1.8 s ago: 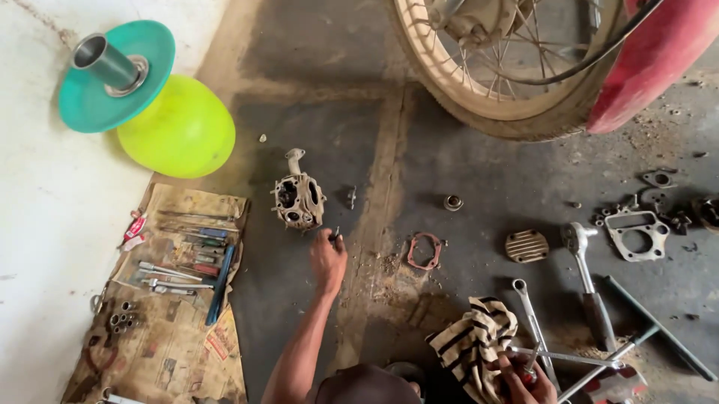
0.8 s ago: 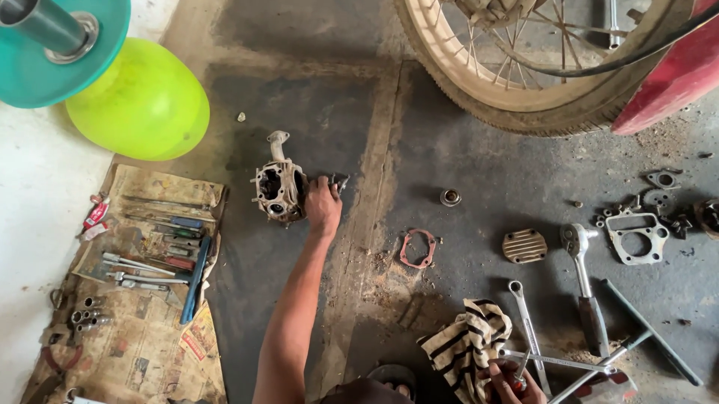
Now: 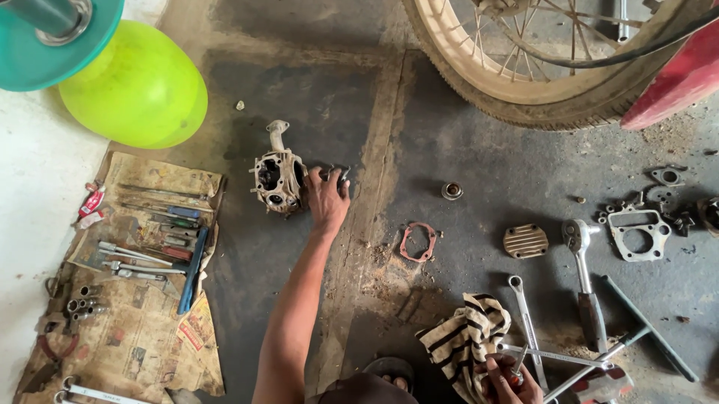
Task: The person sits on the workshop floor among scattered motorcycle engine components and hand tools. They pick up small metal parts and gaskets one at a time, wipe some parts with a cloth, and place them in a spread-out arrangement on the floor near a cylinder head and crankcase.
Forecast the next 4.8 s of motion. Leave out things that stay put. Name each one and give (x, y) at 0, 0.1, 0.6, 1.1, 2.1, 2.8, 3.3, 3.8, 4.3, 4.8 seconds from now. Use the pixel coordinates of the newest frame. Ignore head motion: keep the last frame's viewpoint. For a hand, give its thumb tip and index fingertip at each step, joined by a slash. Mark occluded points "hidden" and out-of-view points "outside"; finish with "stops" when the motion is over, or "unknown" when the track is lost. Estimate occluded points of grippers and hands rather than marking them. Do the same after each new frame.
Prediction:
small metal rocker arm: (331, 173) (332, 173) (331, 178) (336, 176) (341, 179) (351, 193) stops
striped cloth rag: (466, 342) (466, 341) (467, 341) (465, 341) (464, 338) (464, 338) (490, 351) outside outside outside
red-handled screwdriver: (516, 375) (516, 374) (518, 374) (514, 373) (513, 375) (513, 377) (531, 367) (576, 371) (552, 344) (552, 344)
left hand: (349, 185)/(339, 170) (349, 184)/(339, 175) (338, 193)/(326, 177) (337, 189)/(329, 165) (349, 188)/(343, 176) (361, 215)/(344, 200) (474, 372)/(482, 344) (459, 376)/(469, 361) outside/(499, 371) outside/(499, 399)
right hand: (492, 361)/(490, 360) (493, 361)/(491, 360) (494, 362)/(493, 359) (491, 363)/(490, 359) (491, 362)/(488, 358) (492, 364)/(489, 360) (523, 370)/(538, 345) (559, 393)/(562, 367) outside/(521, 366) outside/(514, 399)

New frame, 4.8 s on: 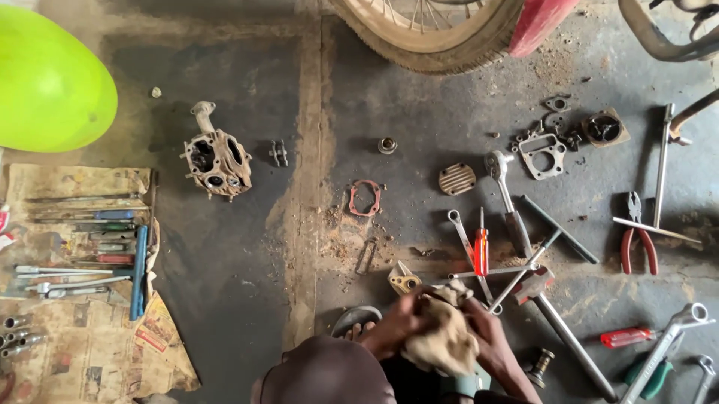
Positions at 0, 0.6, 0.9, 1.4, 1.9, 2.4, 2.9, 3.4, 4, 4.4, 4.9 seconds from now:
striped cloth rag: (440, 331) (330, 293) (384, 333) (397, 319) stops
finned metal side cover: (404, 279) (408, 277) (406, 275) (418, 259) (458, 230) (465, 229) (404, 245) (381, 259) (391, 262) (379, 265) (379, 273)
left hand: (443, 322)/(445, 292) (417, 320)/(419, 309) (410, 340)/(410, 330) (402, 283)/(392, 263) (452, 277)/(441, 220) (452, 279)/(442, 216) (405, 257)/(408, 249) (372, 255)/(375, 252) (375, 254)/(379, 260) (358, 247)/(382, 255) (367, 246)/(402, 250)
right hand: (463, 308)/(457, 289) (408, 299)/(420, 262) (403, 289)/(413, 262) (413, 284)/(427, 252) (482, 252)/(445, 233) (490, 248)/(453, 227) (412, 269)/(433, 232) (432, 253)/(433, 238) (420, 250)/(423, 243) (424, 268)/(427, 254) (400, 271)/(399, 255)

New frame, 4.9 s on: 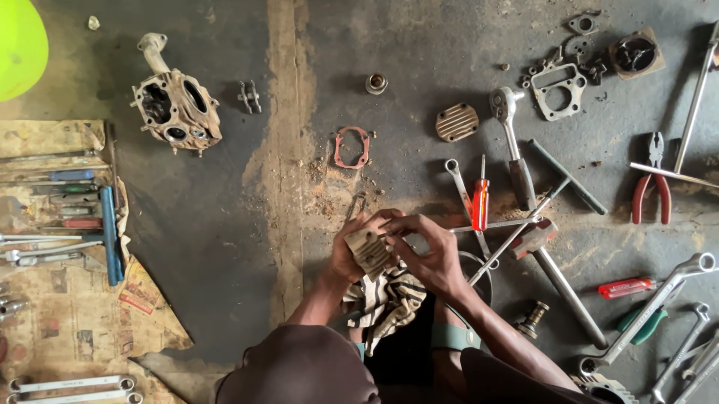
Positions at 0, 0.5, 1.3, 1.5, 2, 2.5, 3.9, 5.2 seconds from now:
finned metal side cover: (370, 249) (378, 249) (385, 254) (385, 258) (385, 248) (396, 244) stops
left hand: (358, 212)/(398, 215) (370, 209)/(407, 211) (379, 234)/(399, 199) (367, 249)/(402, 198) (357, 243)/(396, 203) (389, 242)/(391, 223) (372, 251)/(377, 228) (369, 251)/(380, 229)
right hand: (394, 242)/(394, 224) (393, 241)/(395, 221) (393, 249)/(391, 229) (392, 255)/(390, 238) (401, 255)/(400, 234) (426, 231)/(416, 226) (418, 258)/(426, 238) (419, 259)/(429, 254)

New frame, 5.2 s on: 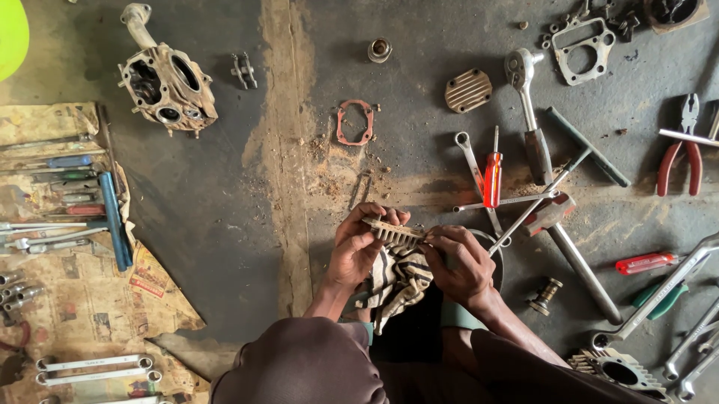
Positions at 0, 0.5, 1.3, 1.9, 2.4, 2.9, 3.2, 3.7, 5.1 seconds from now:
striped cloth rag: (395, 281) (395, 281) (395, 281) (373, 281) (370, 275) (383, 275) (403, 260) (399, 266) hidden
finned metal side cover: (393, 233) (395, 230) (389, 255) (287, 130) (217, 139) (223, 139) stops
ribbed square cover with four holes: (469, 91) (469, 91) (469, 91) (469, 91) (469, 91) (469, 91) (469, 91) (469, 91) (432, 49)
left hand: (369, 236)/(381, 212) (376, 226)/(383, 207) (374, 253)/(373, 244) (270, 138)/(270, 133) (202, 151)/(202, 149) (235, 160)/(213, 162) (386, 264)/(395, 248) (396, 265)/(402, 254) unknown
right hand: (422, 243)/(433, 238) (422, 244)/(431, 228) (409, 260)/(407, 247) (393, 275)/(392, 252) (387, 279)/(388, 249) (399, 279)/(393, 262) (416, 244)/(406, 232) (432, 216)/(447, 199) (445, 73)/(462, 41)

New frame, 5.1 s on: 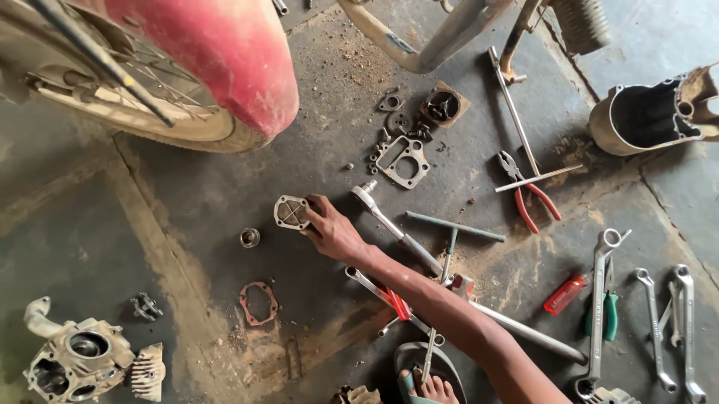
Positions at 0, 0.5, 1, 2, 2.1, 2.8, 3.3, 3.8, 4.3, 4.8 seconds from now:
striped cloth rag: hidden hidden outside (338, 346) (342, 339) (371, 367) (370, 369) (367, 376) (370, 373) (373, 372)
ratchet wrench with black grip: (397, 231) (397, 231) (399, 231) (462, 283) (474, 287) (456, 277) stops
T-handle wrench with dark green bar: (452, 240) (452, 240) (452, 240) (513, 271) (517, 275) (483, 277) stops
grey metal head gasket: (403, 162) (403, 162) (403, 162) (403, 162) (403, 162) (403, 162) (407, 189) (403, 203) stops
right hand: (301, 233)/(299, 209) (373, 226)/(384, 200) (398, 238)/(396, 220) (475, 299)/(462, 284) (481, 303)/(470, 287) (440, 195)/(429, 177) (410, 192)/(404, 184) (371, 175)/(367, 148) (365, 174)/(358, 163) (371, 175)/(364, 164)

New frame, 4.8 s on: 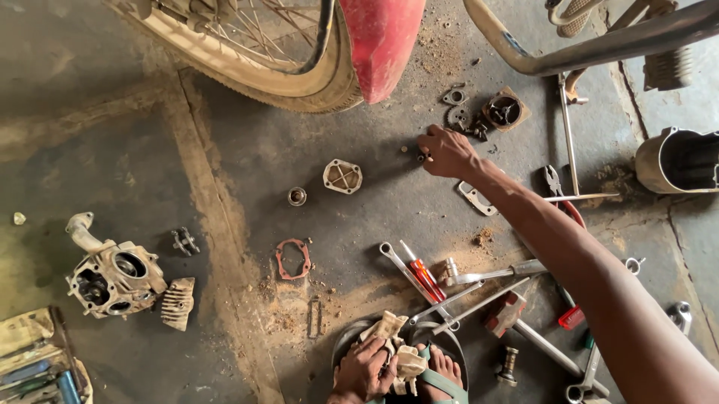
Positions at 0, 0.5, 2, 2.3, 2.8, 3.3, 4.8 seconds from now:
handful of small nuts and washers: (427, 151) (433, 150) (439, 151) (439, 163) (432, 166) (414, 142) (348, 176)
right hand: (427, 161)/(423, 149) (436, 149)/(430, 148) (432, 147)/(429, 146) (432, 170)/(437, 170) (429, 168)/(427, 169) (407, 149)/(407, 148) (359, 168)/(341, 168)

